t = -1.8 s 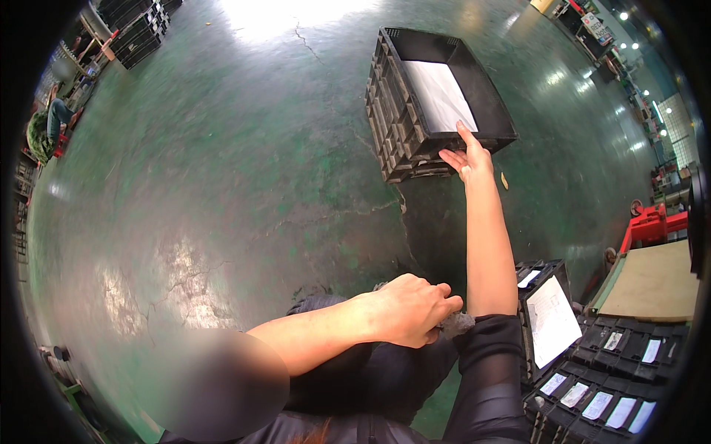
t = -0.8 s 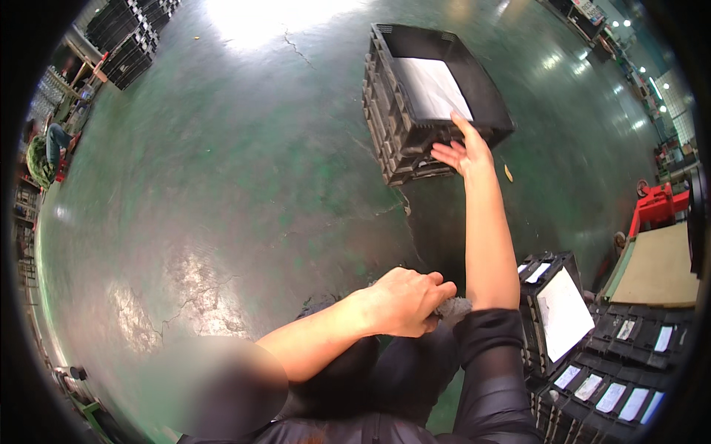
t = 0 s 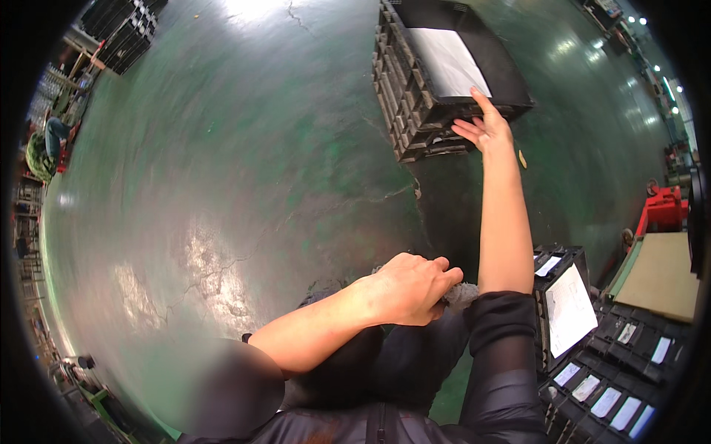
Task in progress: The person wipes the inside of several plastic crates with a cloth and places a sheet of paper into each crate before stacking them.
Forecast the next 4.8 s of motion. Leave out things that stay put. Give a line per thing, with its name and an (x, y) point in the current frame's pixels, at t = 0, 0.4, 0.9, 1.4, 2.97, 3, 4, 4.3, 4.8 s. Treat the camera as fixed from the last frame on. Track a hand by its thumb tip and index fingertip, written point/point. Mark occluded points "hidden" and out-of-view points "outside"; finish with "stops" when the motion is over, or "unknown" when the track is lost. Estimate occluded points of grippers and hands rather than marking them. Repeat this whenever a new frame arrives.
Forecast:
black plastic crate: (564, 305) (564, 305) (564, 309) (510, 261) (523, 256) (523, 256) (512, 273) (446, 230) (442, 218)
gray cloth: (460, 295) (442, 288) (461, 292) (402, 213) (334, 265) stops
white printed paper sheet: (570, 309) (570, 309) (570, 309) (522, 238) hidden hidden (495, 253) (429, 219) (423, 206)
white paper label: hidden hidden hidden hidden (512, 257) (512, 257) (551, 307) (535, 307) hidden
left hand: (428, 309)/(444, 282) (445, 308)/(459, 280) (479, 314)/(491, 287) (442, 222)/(439, 201) (527, 241)/(509, 222) (527, 242)/(509, 223) (479, 279)/(484, 256) (360, 215)/(371, 209) (462, 233)/(444, 224)
right hand: (471, 90)/(475, 105) (475, 126)/(484, 130) (547, 334)/(558, 325) (497, 296)/(498, 292) (530, 260)/(536, 260) (531, 260)/(536, 261) (555, 323)/(555, 324) (534, 317)/(537, 319) (468, 255)/(469, 240)

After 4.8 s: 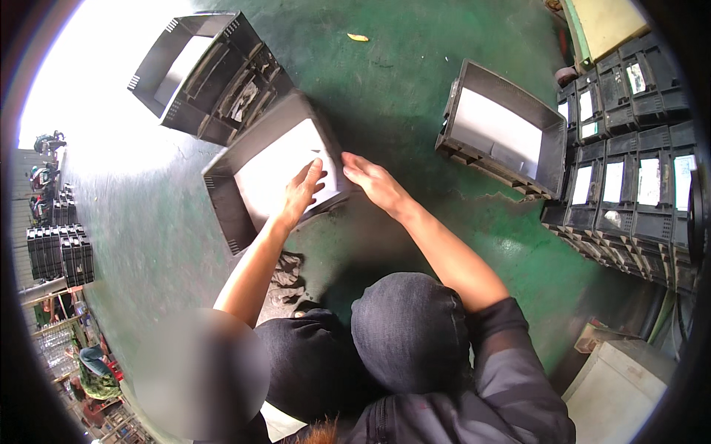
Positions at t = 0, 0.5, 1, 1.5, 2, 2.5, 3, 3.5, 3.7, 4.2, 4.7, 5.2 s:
black plastic crate: (278, 172) (259, 193) (332, 189) (350, 197) (349, 197) (349, 198) (349, 198) (362, 197) (360, 197) (366, 197) (370, 200) (364, 193)
gray cloth: (288, 277) (288, 277) (288, 277) (288, 277) (288, 277) (266, 278) (327, 204) (325, 190) (360, 178) (329, 179) (407, 166) (325, 175)
white printed paper sheet: (283, 172) (256, 198) (336, 195) (349, 200) (338, 176) (509, 106) (494, 102) stops
left hand: (318, 161)/(317, 165) (295, 196)/(292, 191) (287, 189)/(266, 167) (290, 226)/(267, 204) (280, 229)/(260, 212) (254, 281)/(253, 275) (293, 201)/(284, 193) (283, 204)/(268, 191) (282, 208)/(268, 194) (288, 206)/(272, 190) stops
right hand: (341, 172)/(346, 156) (317, 238)/(300, 204) (424, 153)/(417, 149) (358, 190)/(360, 153) (388, 182)/(384, 159) (541, 124)/(543, 88) (478, 108)/(477, 86) (325, 227)/(307, 208) (358, 197)/(347, 175) (318, 215)/(307, 195) (394, 179)/(387, 162) (326, 206)/(307, 192)

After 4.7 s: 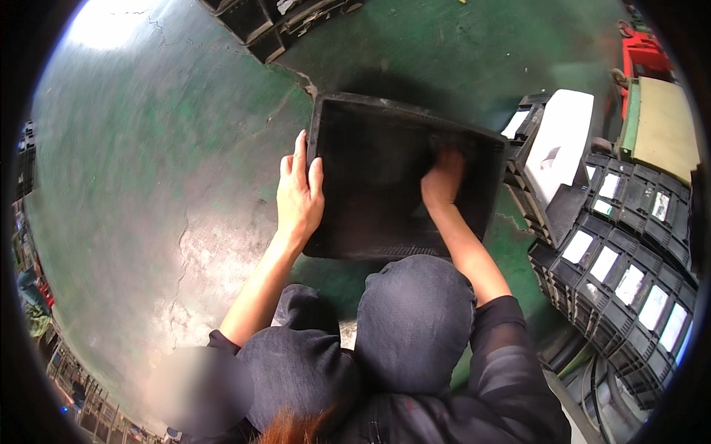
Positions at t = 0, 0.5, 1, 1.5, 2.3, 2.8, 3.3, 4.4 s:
gray cloth: (447, 153) (355, 125) (410, 212) (339, 196) (421, 201) (406, 186) (443, 115) (460, 238)
right hand: (428, 162)/(427, 139) (342, 163)/(326, 138) (417, 213)/(407, 208) (343, 197)/(330, 188) (417, 227)/(413, 223) (431, 182)/(426, 168) (470, 116)/(459, 94) (479, 251)/(467, 231)

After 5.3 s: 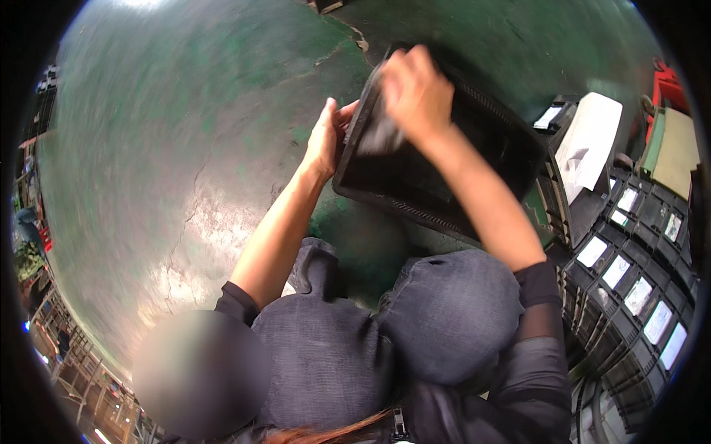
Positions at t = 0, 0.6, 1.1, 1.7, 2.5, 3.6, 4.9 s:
gray cloth: (381, 124) (443, 113) (453, 186) (398, 164) (391, 189) (355, 165) (328, 139)
white printed paper sheet: (589, 142) (589, 142) (589, 142) (589, 142) (590, 146) (516, 139) (449, 165)
left hand: (330, 98)/(361, 103) (369, 107)/(352, 92) (374, 111)/(357, 86) (432, 99)/(436, 83) (411, 126)/(417, 126) (356, 91)/(371, 90) (376, 153)/(395, 119)
right hand: (384, 87)/(384, 80) (452, 141)/(446, 120) (435, 209)/(433, 202) (531, 113)/(528, 102) (554, 138)/(560, 130) (473, 165)/(472, 154) (504, 132)/(509, 130)

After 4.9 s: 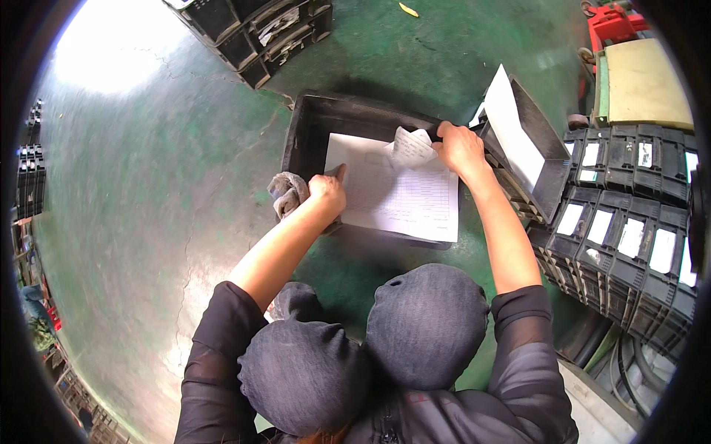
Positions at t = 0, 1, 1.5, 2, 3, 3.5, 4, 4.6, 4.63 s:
black plastic crate: (372, 166) (372, 166) (373, 168) (372, 169) outside hidden hidden hidden hidden
gray cloth: (288, 194) (275, 230) (277, 264) (273, 264) (277, 235) (277, 222) (249, 208) (353, 252) (358, 253)
white printed paper sheet: (394, 189) (390, 184) (370, 173) (368, 172) outside outside stops
left hand: (331, 197)/(342, 162) (298, 175)/(283, 149) (295, 223)/(267, 190) (285, 223)/(256, 190) (391, 195)/(343, 174) (389, 200)/(350, 182) (355, 173)/(316, 161) (406, 176)/(373, 147) (410, 177)/(377, 147)
right hand: (435, 142)/(441, 139) (387, 207)/(381, 173) (354, 196)/(348, 161) (381, 176)/(379, 147) outside outside outside (479, 160)/(499, 152) (478, 163)/(494, 155)

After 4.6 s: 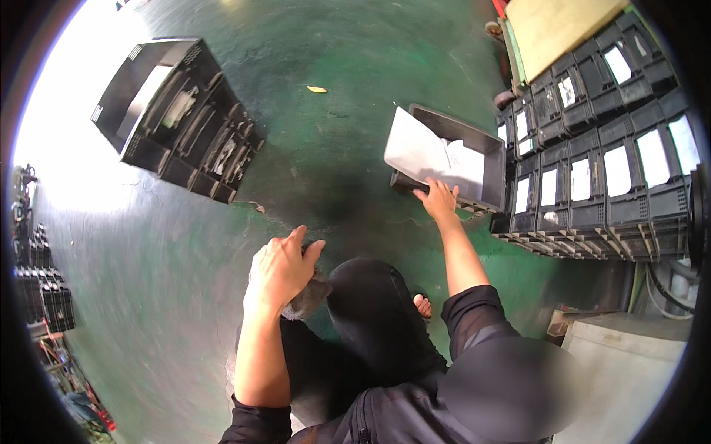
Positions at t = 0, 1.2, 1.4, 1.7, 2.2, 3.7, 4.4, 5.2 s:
black plastic crate: (682, 166) hidden hidden (276, 230) (279, 218) (289, 210) (300, 216) (311, 211)
gray cloth: (307, 296) (337, 238) (290, 230) (217, 302) (256, 285) (251, 278) (250, 292) (259, 281)
white paper label: (684, 144) hidden hidden (308, 236) (283, 239) (300, 214) (319, 219) (321, 298)
left hand: (318, 244)/(300, 232) (355, 194)/(344, 203) (278, 176)/(271, 177) (240, 242)/(226, 210) (241, 226)/(253, 226) (250, 226)/(253, 235) (269, 230)/(248, 216) (300, 220)/(266, 225)

